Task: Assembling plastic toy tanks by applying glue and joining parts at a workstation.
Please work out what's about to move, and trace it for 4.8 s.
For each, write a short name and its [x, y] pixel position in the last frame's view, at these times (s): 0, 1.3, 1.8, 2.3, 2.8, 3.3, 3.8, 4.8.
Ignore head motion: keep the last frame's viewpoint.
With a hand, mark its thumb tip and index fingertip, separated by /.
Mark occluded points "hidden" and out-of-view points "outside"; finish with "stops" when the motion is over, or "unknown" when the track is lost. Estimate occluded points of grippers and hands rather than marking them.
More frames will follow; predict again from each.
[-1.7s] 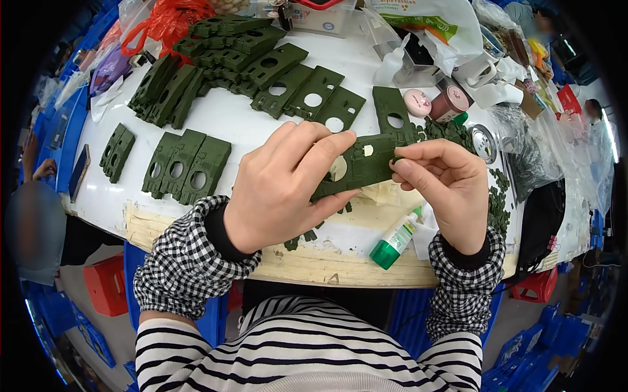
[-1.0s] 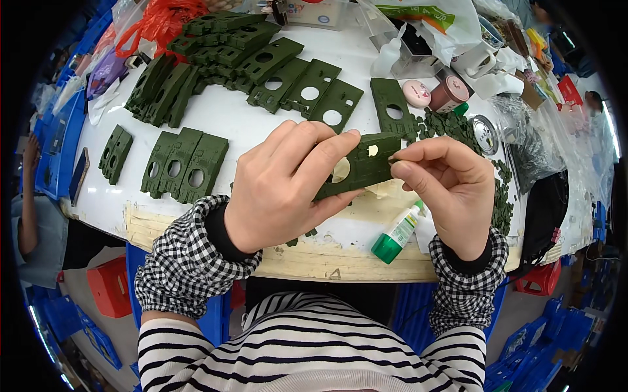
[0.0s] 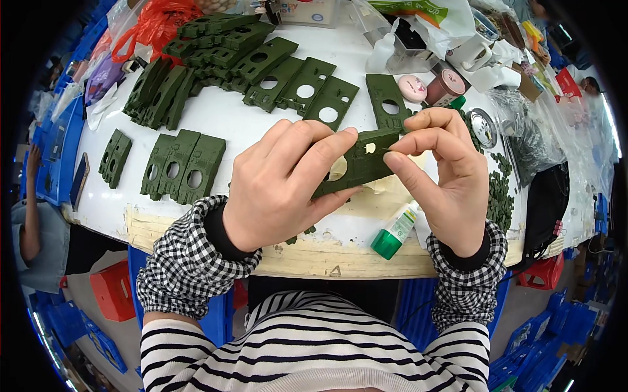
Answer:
green plastic tank hull: [352, 163] [354, 167] [354, 168] [354, 169] [354, 173] [350, 164] [314, 89] [320, 86]
small round green hatch piece: [385, 151] [376, 155] [374, 156] [371, 156] hidden hidden hidden hidden
left hand: [340, 183]/[353, 132] [340, 184]/[357, 136] [338, 185]/[356, 138] [341, 185]/[356, 139] [344, 189]/[359, 142] [346, 193]/[352, 119] [299, 111]/[275, 47] [278, 78]/[284, 50]
right hand: [391, 163]/[397, 151] [383, 163]/[387, 155] [382, 163]/[388, 155] [383, 161]/[396, 154] [384, 160]/[401, 142] [408, 143]/[401, 123] [415, 145]/[411, 132] [329, 234]/[318, 221]

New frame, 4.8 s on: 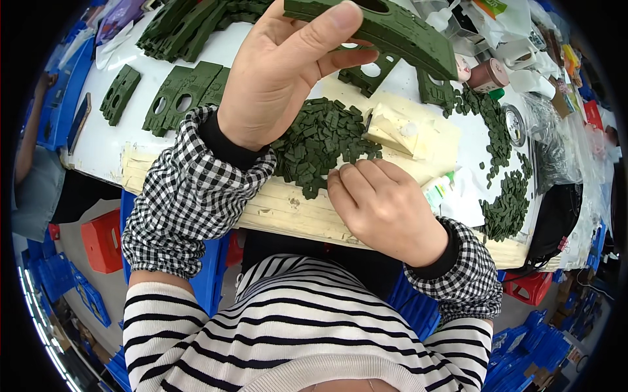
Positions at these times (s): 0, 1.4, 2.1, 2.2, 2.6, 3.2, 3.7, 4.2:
green plastic tank hull: [388, 29] [409, 133] [402, 134] [402, 135] [403, 137] [402, 141] [400, 163] [349, 183]
small rectangular green plastic piece: hidden [435, 93] [406, 96] [406, 97] [404, 98] [401, 100] hidden hidden
left hand: [354, 2]/outside [401, 119]/[407, 63] [401, 130]/[415, 66] [401, 131]/[415, 66] [401, 133]/[416, 67] [399, 136]/[419, 68] [391, 139]/[415, 90] [370, 99]/[404, 118]
right hand: [351, 196]/[342, 179] [439, 108]/[439, 102] [412, 112]/[416, 105] [412, 112]/[416, 105] [410, 112]/[417, 108] [409, 116]/[423, 116] [424, 113]/[429, 87] [396, 198]/[403, 109]

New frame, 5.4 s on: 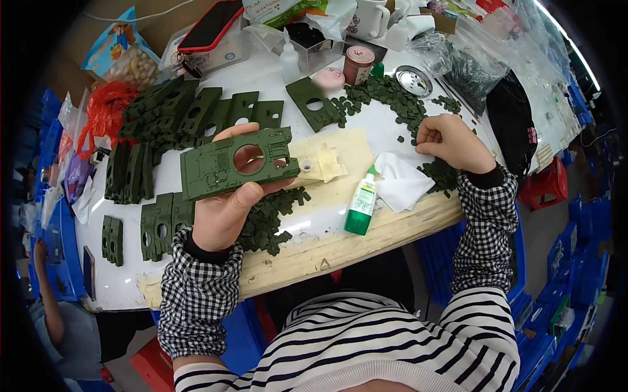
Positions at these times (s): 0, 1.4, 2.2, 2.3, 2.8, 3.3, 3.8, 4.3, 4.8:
green plastic tank hull: [237, 163] [242, 155] [243, 156] [242, 157] [241, 157] [230, 152] stops
small green plastic grille piece: [416, 145] [292, 159] [290, 161] [289, 162] [287, 162] hidden hidden hidden hidden
left hand: [257, 183]/[251, 124] [267, 173]/[260, 118] [270, 174]/[259, 119] [270, 174]/[259, 120] [269, 173]/[258, 118] [254, 165]/[245, 112] [255, 174]/[244, 109] stops
right hand: [421, 149]/[425, 144] [303, 165]/[304, 157] [303, 163]/[307, 155] [303, 162]/[308, 154] [304, 162]/[303, 152] [299, 169]/[274, 153] [299, 176]/[282, 136] [297, 169]/[281, 153] [295, 169]/[280, 152]

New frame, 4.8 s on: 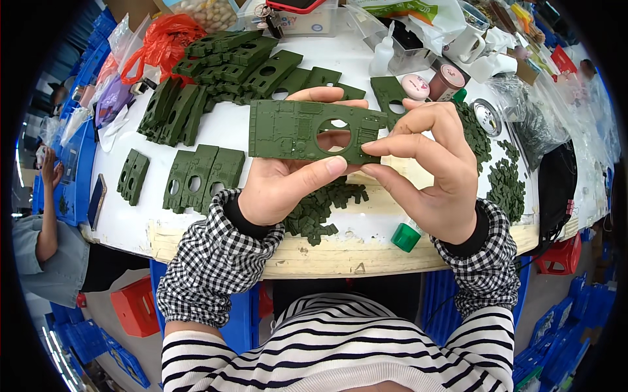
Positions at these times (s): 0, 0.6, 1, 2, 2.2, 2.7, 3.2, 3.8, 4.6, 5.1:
green plastic tank hull: [314, 131] [307, 126] [307, 128] [309, 127] [310, 127] [318, 138] [346, 162] [372, 143] [148, 192] [159, 187]
left hand: [340, 162]/[333, 86] [337, 154]/[328, 79] [338, 156]/[326, 80] [338, 156]/[329, 83] [337, 157]/[329, 84] [346, 172]/[343, 92] [354, 200]/[377, 132] [360, 188]/[345, 109] [159, 201]/[140, 180] [139, 192]/[130, 178]
right hand: [374, 168]/[372, 147] [377, 160]/[373, 145] [375, 161]/[374, 146] [383, 169]/[374, 146] [383, 171]/[369, 147] [427, 131]/[429, 125] [422, 115]/[395, 117] [410, 120]/[404, 126] [389, 142]/[383, 145] [394, 139]/[388, 143]

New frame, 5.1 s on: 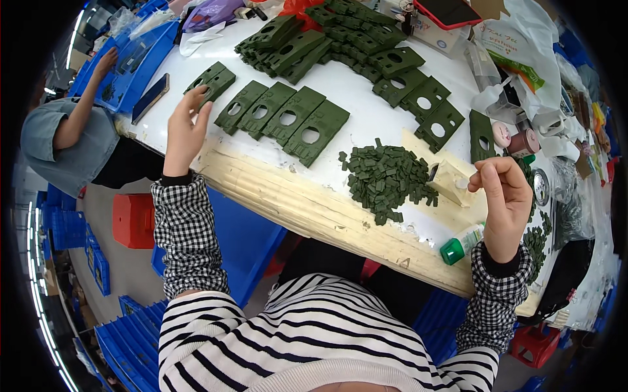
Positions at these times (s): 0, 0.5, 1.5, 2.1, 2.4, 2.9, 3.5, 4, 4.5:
green plastic tank hull: [216, 85] [208, 76] [470, 91] [458, 108] [461, 112] [461, 154] [458, 160] [465, 159] [464, 160]
small round green hatch piece: hidden hidden [500, 167] [523, 150] [517, 152] [494, 165] [534, 175] hidden hidden
left hand: [210, 104]/[206, 86] [207, 91]/[197, 86] [458, 113]/[467, 53] [445, 122]/[464, 83] [447, 129]/[466, 90] [440, 167]/[466, 127] [438, 174]/[471, 133] stops
right hand: [485, 167]/[477, 168] [512, 161]/[503, 156] [505, 175]/[504, 164] [524, 157]/[529, 158] [521, 157]/[524, 160] [499, 172]/[502, 158] [533, 182]/[532, 186] [571, 360]/[575, 348] [559, 366]/[562, 352]

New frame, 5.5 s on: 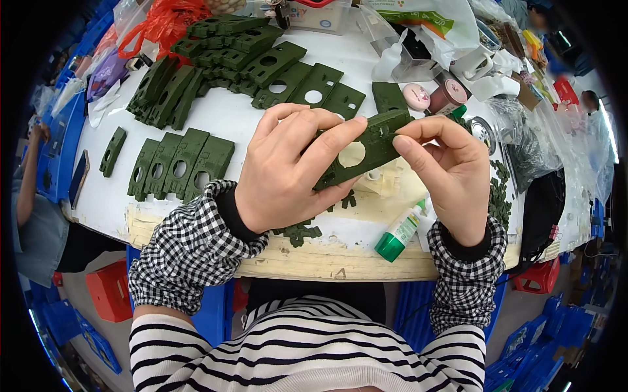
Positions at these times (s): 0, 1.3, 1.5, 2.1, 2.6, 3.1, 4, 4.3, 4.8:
green plastic tank hull: [362, 149] [364, 151] [364, 151] [364, 154] [365, 158] [365, 160] [365, 161] [366, 161] [343, 111]
small round green hatch piece: [395, 135] [408, 134] [405, 135] [391, 140] [389, 141] [389, 141] hidden hidden hidden
left hand: [343, 167]/[364, 122] [340, 168]/[359, 121] [340, 168]/[359, 120] [341, 172]/[365, 126] [340, 176]/[368, 130] [343, 177]/[368, 134] [345, 180]/[366, 135] [346, 179]/[367, 134] [331, 140]/[330, 81]
right hand: [400, 146]/[401, 138] [414, 142]/[412, 124] [409, 142]/[409, 126] [398, 149]/[404, 142] [396, 151]/[404, 144] [396, 150]/[404, 145] [397, 151]/[407, 149] [398, 150]/[412, 148] [364, 218]/[367, 214]

